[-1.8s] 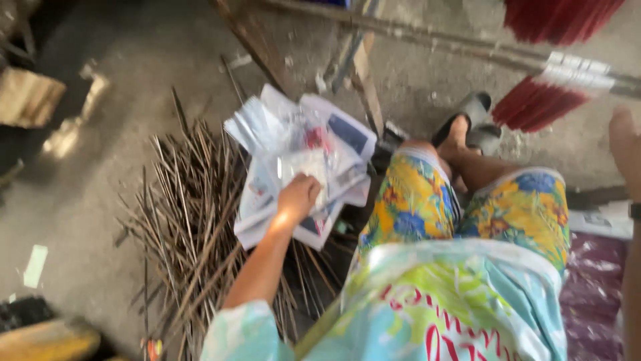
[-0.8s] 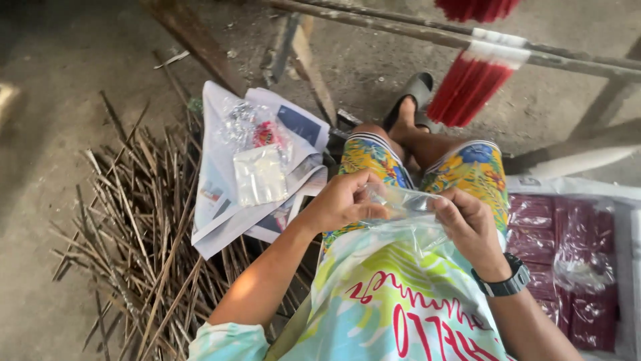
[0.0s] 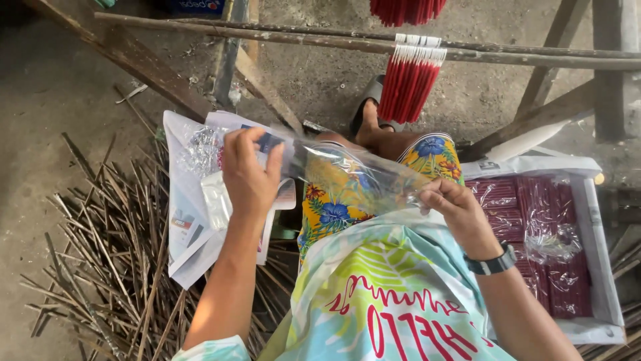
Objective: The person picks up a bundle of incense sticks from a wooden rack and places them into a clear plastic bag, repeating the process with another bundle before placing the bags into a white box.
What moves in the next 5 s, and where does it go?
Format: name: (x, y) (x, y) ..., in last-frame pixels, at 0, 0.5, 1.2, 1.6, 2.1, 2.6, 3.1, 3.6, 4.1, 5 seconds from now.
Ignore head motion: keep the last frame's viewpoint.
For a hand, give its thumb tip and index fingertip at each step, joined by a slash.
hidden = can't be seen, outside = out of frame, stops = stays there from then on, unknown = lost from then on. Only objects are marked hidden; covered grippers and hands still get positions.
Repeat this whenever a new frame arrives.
clear plastic bag: (353, 172) (377, 171) (382, 182) (395, 176) (387, 170) (382, 177) (378, 182) (399, 165) (413, 169) (414, 167)
bundle of red sticks with white ends: (409, 85) (409, 85) (409, 85) (409, 85) (409, 85) (443, 88) (431, 111) (436, 116) (429, 104) (425, 98)
long thin wooden rod: (386, 47) (386, 47) (386, 47) (386, 47) (385, 42) (393, 49) (402, 40) stops
left hand: (282, 146)/(268, 141) (431, 222)/(405, 203) (389, 181)/(382, 180) (400, 99)/(391, 93) (379, 46)/(389, 49) (441, 87)/(442, 82) (447, 89)/(469, 81) (461, 94)/(473, 78) (456, 95)/(455, 79) (449, 87)/(445, 73)
right hand: (423, 194)/(421, 198) (421, 187)/(420, 204) (411, 195)/(420, 181) (429, 189)/(422, 180) (421, 197)/(417, 192) (411, 195)/(409, 187) (410, 191)/(408, 186) (438, 151)/(439, 151) (432, 149)/(436, 149) (428, 156)/(428, 160)

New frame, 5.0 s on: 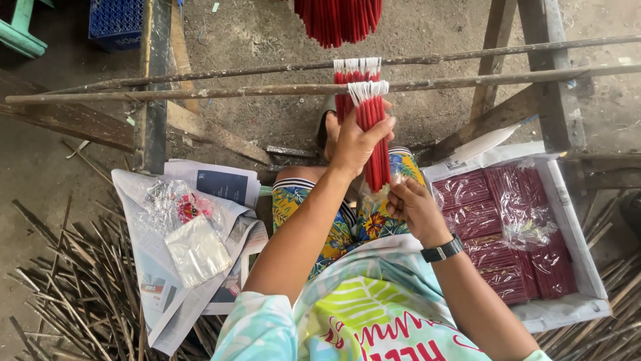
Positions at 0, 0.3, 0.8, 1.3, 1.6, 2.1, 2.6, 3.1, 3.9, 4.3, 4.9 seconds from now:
clear plastic bag: (379, 201) (379, 200) (373, 192) (374, 187) (355, 173) (351, 179) (362, 170) (355, 178) (350, 183) stops
bundle of red sticks with white ends: (374, 136) (373, 137) (369, 133) (365, 123) stops
bundle of red sticks with white ends: (347, 90) (347, 90) (347, 90) (347, 90) (347, 90) (347, 90) (354, 83) (302, 146) (333, 132) (334, 133) (326, 129)
left hand: (396, 120)/(390, 105) (396, 122)/(390, 108) (352, 137)/(369, 130) (360, 159)/(364, 161) (344, 152)/(348, 150) (341, 154)/(343, 155) (387, 76)/(385, 68) (336, 126)/(332, 130) (347, 116)/(342, 109) (351, 115)/(344, 111) (347, 114)/(337, 116)
right hand: (391, 183)/(392, 186) (396, 179)/(396, 183) (394, 169)/(393, 175) (390, 167)/(391, 173) (387, 156)/(388, 154) (359, 169)/(357, 161) (374, 178)/(371, 175) (368, 177)/(365, 176) (361, 183)/(363, 180) (357, 193)/(364, 189) (350, 201)/(351, 185)

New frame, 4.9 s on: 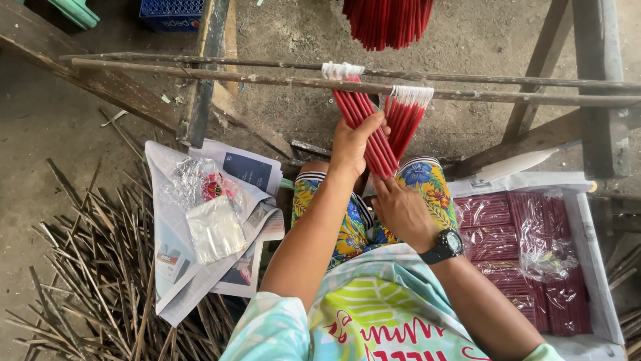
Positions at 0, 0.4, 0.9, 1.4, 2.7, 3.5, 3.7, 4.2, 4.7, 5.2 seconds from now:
clear plastic bag: (372, 187) (369, 189) (363, 189) (363, 188) (371, 149) (356, 287) outside (348, 354) (328, 349) (323, 353)
bundle of red sticks with white ends: (405, 120) (405, 120) (405, 120) (405, 120) (420, 99) (367, 321) outside outside outside outside
bundle of red sticks with white ends: (365, 123) (364, 126) (358, 126) (355, 121) (379, 99) (323, 346) outside outside outside outside
long thin wooden rod: (381, 89) (381, 89) (381, 89) (381, 89) (399, 69) (384, 231) (381, 311) (380, 323) (347, 321) (341, 354)
long thin wooden rod: (381, 73) (381, 73) (381, 73) (381, 73) (400, 64) (354, 283) outside (355, 355) outside outside
left hand: (384, 114)/(373, 114) (381, 114)/(367, 112) (378, 119)/(364, 114) (379, 127)/(366, 123) (354, 73)/(350, 56) (319, 248)/(306, 223) (318, 298)/(304, 272) (324, 328)/(310, 295) (301, 307)/(296, 298) (280, 311)/(269, 309)
right hand: (372, 200)/(376, 185) (372, 202)/(369, 172) (373, 205)/(362, 182) (378, 184)/(366, 176) (397, 132)/(399, 130) (394, 254)/(382, 261) outside/(409, 357) (406, 347)/(404, 308) (322, 333)/(318, 302) (318, 329)/(323, 313)

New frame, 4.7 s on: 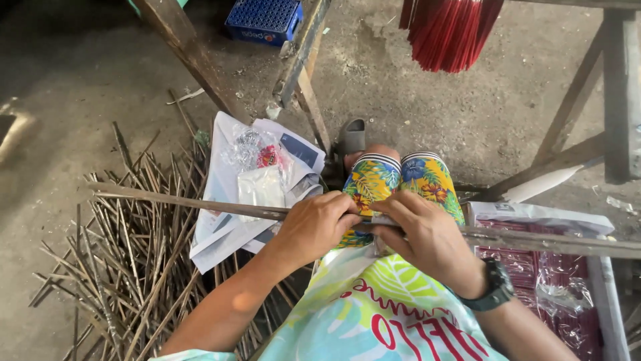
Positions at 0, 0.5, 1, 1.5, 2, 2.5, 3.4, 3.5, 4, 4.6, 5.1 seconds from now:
clear plastic bag: (379, 246) (373, 249) (368, 253) (394, 236) (404, 230) (410, 224) (414, 214) (416, 214) (406, 214) (415, 213) (445, 211)
bundle of red sticks with white ends: (407, 248) (387, 253) (368, 258) (401, 245) (415, 241) (416, 231) (411, 222) (412, 222) (407, 218) (417, 212) (402, 213)
bundle of red sticks with white ends: (375, 223) (372, 226) (370, 230) (392, 227) (408, 220) (410, 212) (432, 195) (435, 194) (416, 195) (421, 199) (414, 205)
long thin wooden rod: (396, 230) (387, 253) (416, 241) (427, 237) (425, 246) (459, 221) (221, 189) (205, 199) (139, 230) hidden hidden
long thin wooden rod: (386, 222) (359, 221) (325, 218) (284, 199) (95, 191) hidden hidden hidden hidden hidden hidden
left hand: (358, 217)/(353, 213) (344, 213)/(331, 216) (296, 201)/(270, 211) (288, 186)/(265, 197) (1, 251)/(14, 265) (376, 270)/(371, 255) (272, 200)/(246, 199) (214, 197)/(201, 206) (134, 228)/(133, 232) (397, 211)/(393, 210) (412, 214)/(403, 211)
right hand: (376, 230)/(376, 209) (373, 228)/(377, 221) (364, 232)/(367, 215) (409, 218)/(413, 210) (438, 207)/(439, 200) (428, 194)/(435, 191) (422, 221)/(430, 212) (427, 219)/(435, 209) (407, 225)/(405, 210) (441, 217)/(425, 209) (492, 221)/(492, 196)

